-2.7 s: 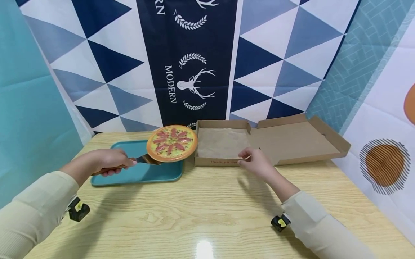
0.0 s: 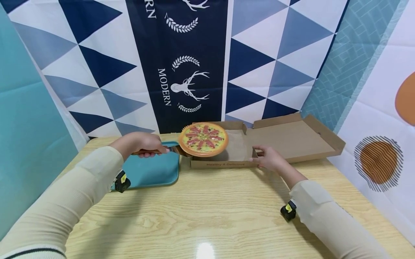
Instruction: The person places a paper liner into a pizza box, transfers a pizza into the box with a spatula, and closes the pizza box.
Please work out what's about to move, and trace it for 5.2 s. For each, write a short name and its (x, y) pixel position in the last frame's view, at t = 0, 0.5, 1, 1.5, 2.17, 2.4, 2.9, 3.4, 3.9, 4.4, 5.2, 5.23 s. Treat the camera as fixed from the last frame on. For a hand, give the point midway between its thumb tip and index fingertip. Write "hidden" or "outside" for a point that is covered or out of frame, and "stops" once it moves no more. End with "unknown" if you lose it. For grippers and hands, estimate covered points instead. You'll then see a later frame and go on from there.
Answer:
round toy pizza: (203, 139) (209, 140) (214, 140) (217, 139) (216, 143) (216, 143) (216, 143) (220, 144) stops
metal spatula with wooden handle: (175, 149) (182, 149) (188, 146) (191, 143) (192, 146) (193, 145) (193, 145) (197, 145) (196, 146) (194, 147) (191, 143) (191, 143)
left hand: (170, 154) (177, 152) (184, 147) (189, 144) (191, 145) (192, 145) (191, 144) (193, 142) (193, 144) (190, 142) (186, 130) (185, 130)

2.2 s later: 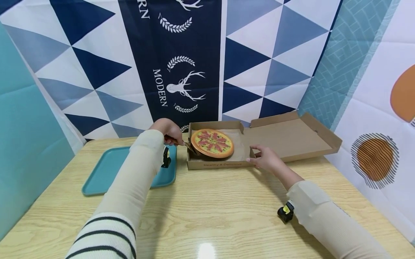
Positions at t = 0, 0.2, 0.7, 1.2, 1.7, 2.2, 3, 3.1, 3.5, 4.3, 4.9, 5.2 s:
metal spatula with wooden handle: (189, 146) (190, 146) (189, 145) (193, 146) (193, 146) (191, 147) (187, 143) (187, 143) (185, 139) (181, 141) (178, 133) (177, 133)
left hand: (188, 146) (188, 146) (188, 145) (189, 143) (189, 144) (186, 143) (181, 131) (181, 130) (180, 129) (179, 118) (176, 114) (170, 119)

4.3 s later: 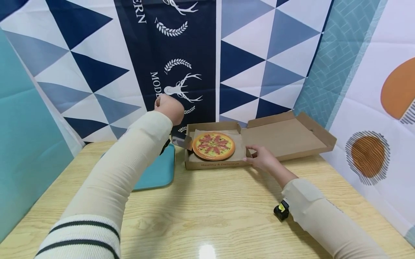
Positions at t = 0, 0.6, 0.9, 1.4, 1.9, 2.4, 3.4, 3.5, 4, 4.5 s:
metal spatula with wooden handle: (178, 141) (175, 134) (174, 134) (172, 136) (173, 140) (168, 147) (141, 163) (139, 164) (133, 168) (128, 171)
left hand: (176, 119) (173, 115) (167, 120) (161, 129) (160, 142) (156, 153) (133, 170) (132, 171) (125, 176) (119, 180)

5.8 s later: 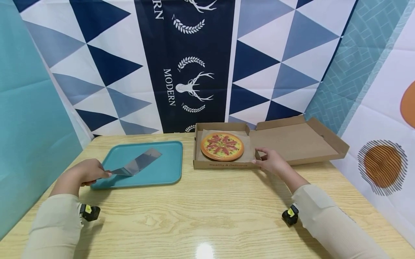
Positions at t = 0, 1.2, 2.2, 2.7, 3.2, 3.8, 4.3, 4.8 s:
left hand: (114, 180) (117, 171) (164, 156) (180, 158) (194, 158) (202, 150) stops
right hand: (261, 155) (268, 151) (279, 154) (297, 151) (319, 156) (328, 156) (326, 152) (319, 148)

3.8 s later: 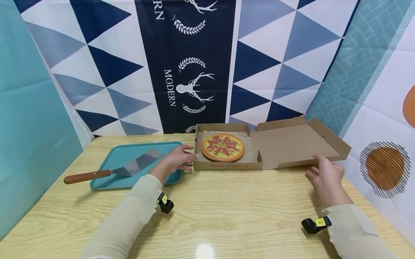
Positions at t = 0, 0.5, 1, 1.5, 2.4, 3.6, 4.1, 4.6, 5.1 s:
round toy pizza: (223, 147) (223, 147) (222, 147) (223, 149) (222, 154) (222, 160) (223, 162) stops
left hand: (203, 151) (202, 149) (202, 149) (202, 152) (202, 160) (204, 172) (208, 176) (211, 179) (217, 182)
right hand: (330, 158) (328, 154) (321, 150) (321, 148) (321, 146) (316, 138) (312, 133) (305, 129) (302, 126)

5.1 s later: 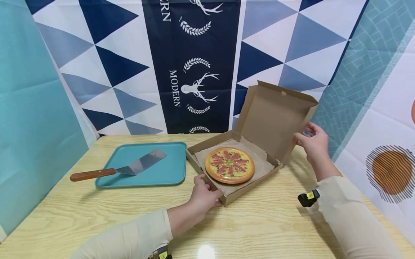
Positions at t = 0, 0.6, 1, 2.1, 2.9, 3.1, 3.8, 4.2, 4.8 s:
round toy pizza: (230, 165) (230, 165) (230, 165) (230, 166) (233, 171) (233, 171) stops
brown cardboard pizza box: (258, 149) (258, 149) (259, 149) (257, 148) (255, 149) (252, 148) (245, 147) (239, 146) (230, 145)
left hand: (220, 183) (210, 174) (196, 150) (201, 149) (200, 157) (200, 159) (198, 167) (196, 172) (194, 180)
right hand: (307, 128) (307, 131) (307, 132) (307, 131) (304, 130) (302, 129) (290, 124) (282, 124) (270, 122)

